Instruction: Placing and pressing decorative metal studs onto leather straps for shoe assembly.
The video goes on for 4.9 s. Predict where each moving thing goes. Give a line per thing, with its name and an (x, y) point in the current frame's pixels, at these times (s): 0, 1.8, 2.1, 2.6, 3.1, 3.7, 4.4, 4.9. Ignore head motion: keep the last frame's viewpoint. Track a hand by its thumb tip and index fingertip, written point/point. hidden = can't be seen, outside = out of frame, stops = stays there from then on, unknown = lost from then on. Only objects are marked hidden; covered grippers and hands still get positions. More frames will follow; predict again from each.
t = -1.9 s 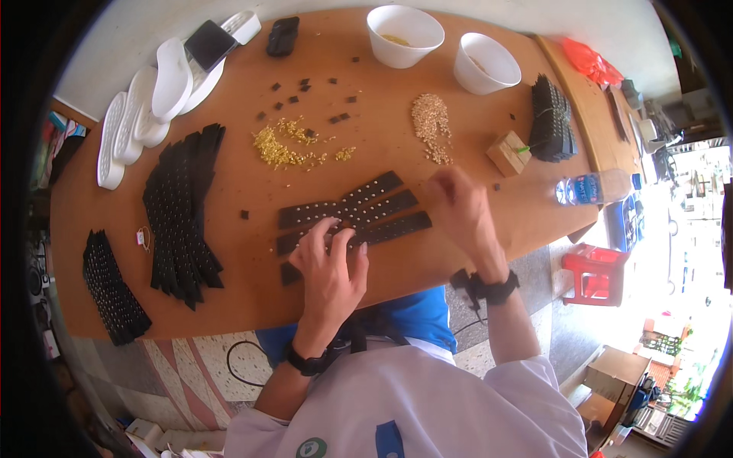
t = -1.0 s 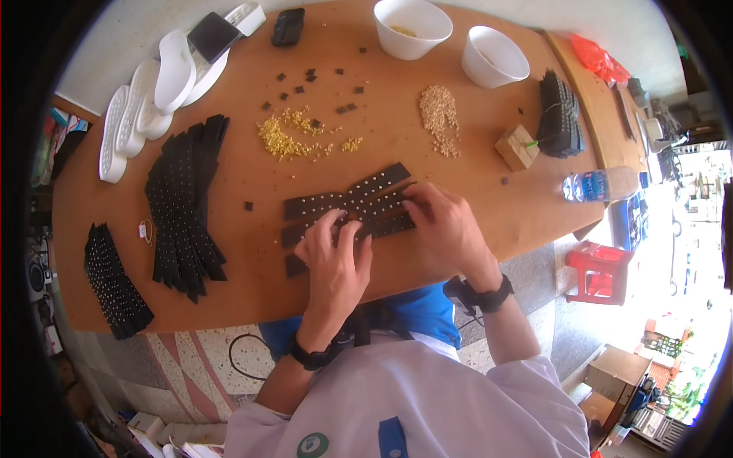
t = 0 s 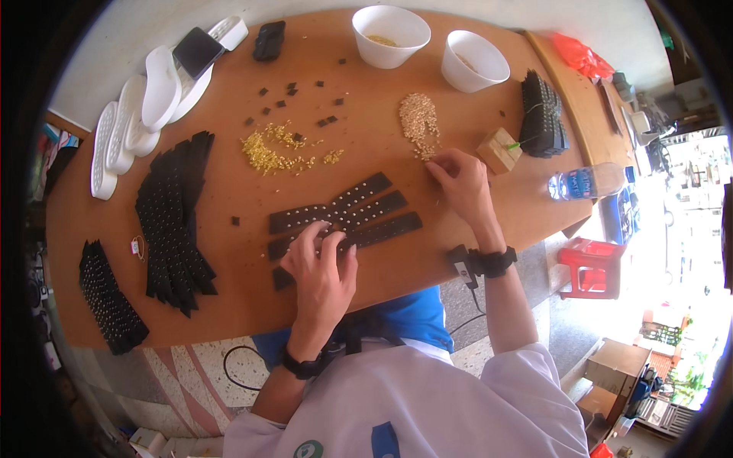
small metal stud: (427, 164) (437, 171) (387, 200) (386, 201) (388, 202) (388, 210) hidden hidden
right hand: (431, 164)/(437, 163) (438, 175)/(441, 171) (393, 203)/(396, 196) (394, 204)/(396, 198) (395, 205)/(398, 200) (394, 212)/(398, 205) (450, 158)/(456, 159) (438, 163)/(444, 162)

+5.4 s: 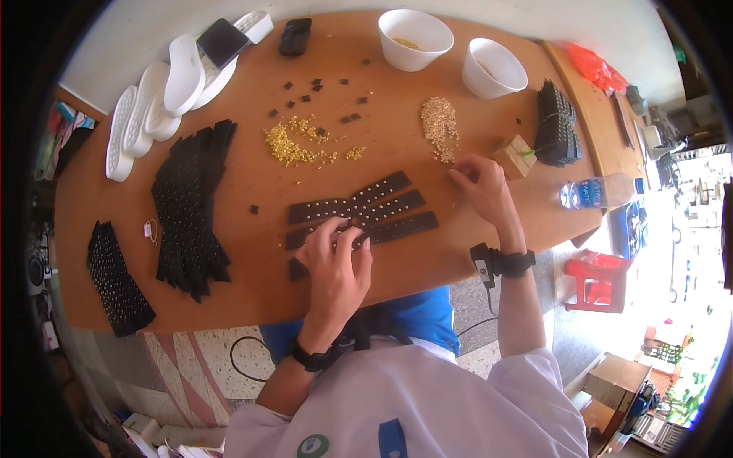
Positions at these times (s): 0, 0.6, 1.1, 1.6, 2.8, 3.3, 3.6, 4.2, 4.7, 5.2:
small metal stud: (451, 169) (371, 229) (372, 227) hidden hidden hidden hidden hidden hidden hidden
small metal stud: hidden hidden hidden hidden hidden hidden hidden hidden (456, 162) (436, 186)
left hand: (364, 244)/(359, 231) (354, 241)/(348, 231) (356, 240)/(349, 231) (354, 241)/(348, 235) stops
right hand: (454, 171)/(459, 169) (378, 231)/(378, 224) (379, 227)/(382, 220) (470, 165)/(473, 166) (386, 228)/(390, 221) (369, 236)/(372, 230) (383, 228)/(388, 220) (465, 158)/(468, 159) (459, 161)/(464, 160) (437, 190)/(440, 187)

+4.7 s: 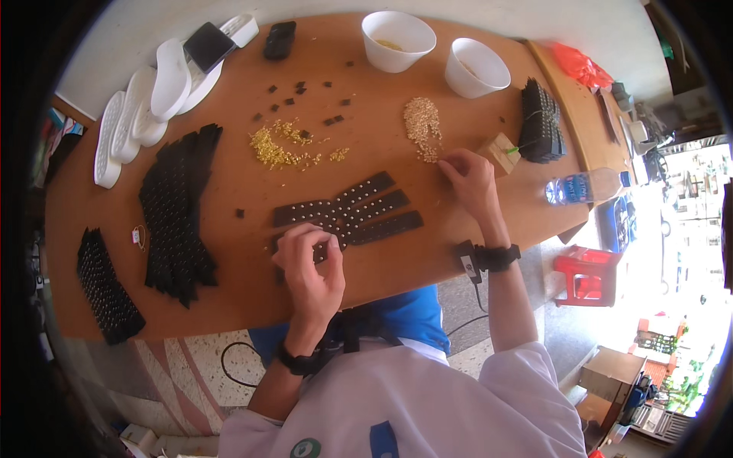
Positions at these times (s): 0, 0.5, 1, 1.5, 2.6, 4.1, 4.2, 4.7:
small metal stud: (440, 161) (420, 185) (366, 230) (364, 230) hidden hidden hidden hidden
small metal stud: hidden hidden hidden hidden (436, 159) (376, 228) hidden hidden
right hand: (443, 160)/(448, 159) (421, 190)/(424, 186) (370, 231)/(373, 226) (368, 232)/(372, 226) (440, 160)/(445, 163) (385, 229)/(387, 220) (400, 222)/(403, 213) (440, 161)/(444, 162)

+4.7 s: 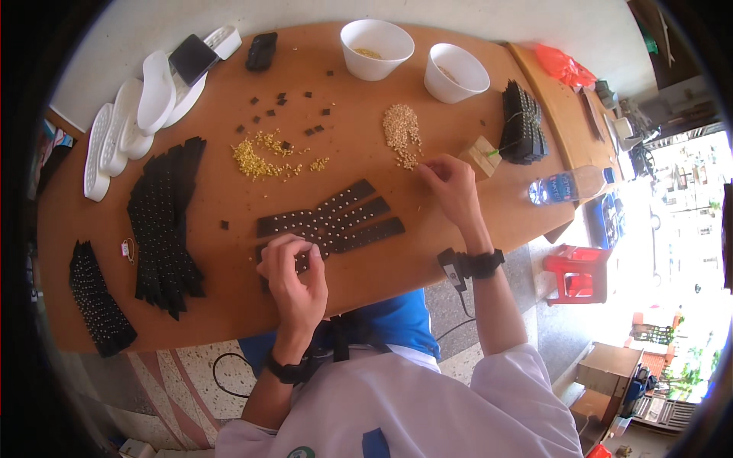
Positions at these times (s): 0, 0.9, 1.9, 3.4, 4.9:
small metal stud: (419, 166) (376, 220) (362, 232) hidden hidden
small metal stud: hidden hidden hidden (407, 169) (389, 216)
left hand: (314, 251)/(310, 245) (332, 258)/(328, 244) (356, 265)/(353, 239) (337, 257)/(332, 243) (334, 256)/(328, 243)
right hand: (420, 167)/(425, 167) (383, 221)/(386, 215) (368, 236)/(372, 230) (411, 170)/(414, 168) (394, 218)/(396, 211)

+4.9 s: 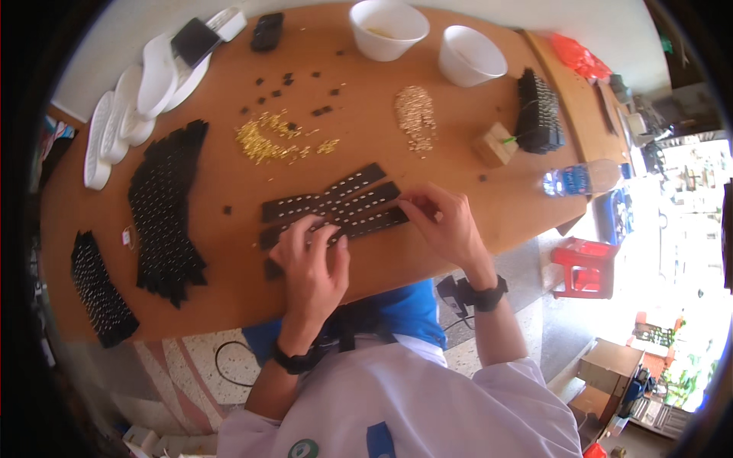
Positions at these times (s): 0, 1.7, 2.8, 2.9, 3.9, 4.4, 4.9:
small metal stud: (400, 202) (386, 213) hidden hidden hidden hidden hidden
small metal stud: hidden hidden (416, 152) (416, 153) (345, 237) hidden hidden
right hand: (404, 204)/(407, 197) (392, 214)/(396, 208) (420, 153)/(424, 152) (420, 153)/(425, 151) (350, 240)/(353, 232) (420, 168)/(426, 165) (416, 151)/(421, 150)

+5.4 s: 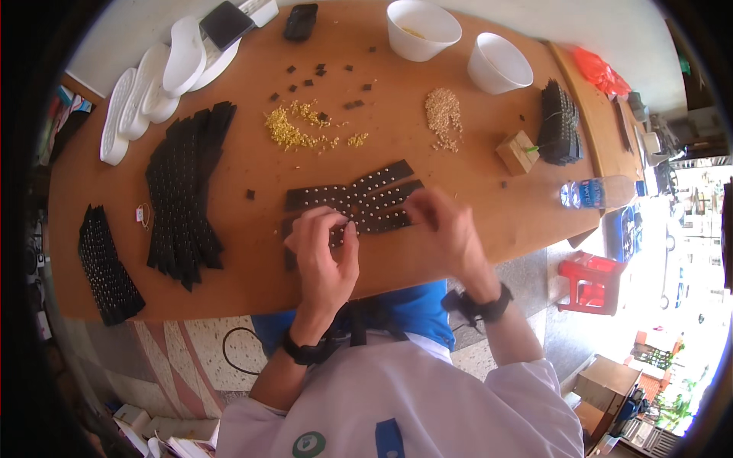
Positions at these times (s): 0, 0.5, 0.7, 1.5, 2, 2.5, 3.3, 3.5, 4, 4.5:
small metal stud: (405, 203) (377, 231) (384, 228) hidden hidden hidden hidden hidden hidden hidden
small metal stud: hidden hidden hidden hidden (435, 150) (388, 229) (388, 228) (405, 223) (389, 226) (392, 226)
right hand: (414, 205)/(418, 200) (385, 235)/(385, 229) (392, 229)/(393, 221) (438, 147)/(442, 147) (440, 152)/(444, 151) (393, 232)/(396, 227) (394, 232)/(396, 223) (409, 231)/(411, 220) (393, 230)/(400, 221) (394, 230)/(400, 222)

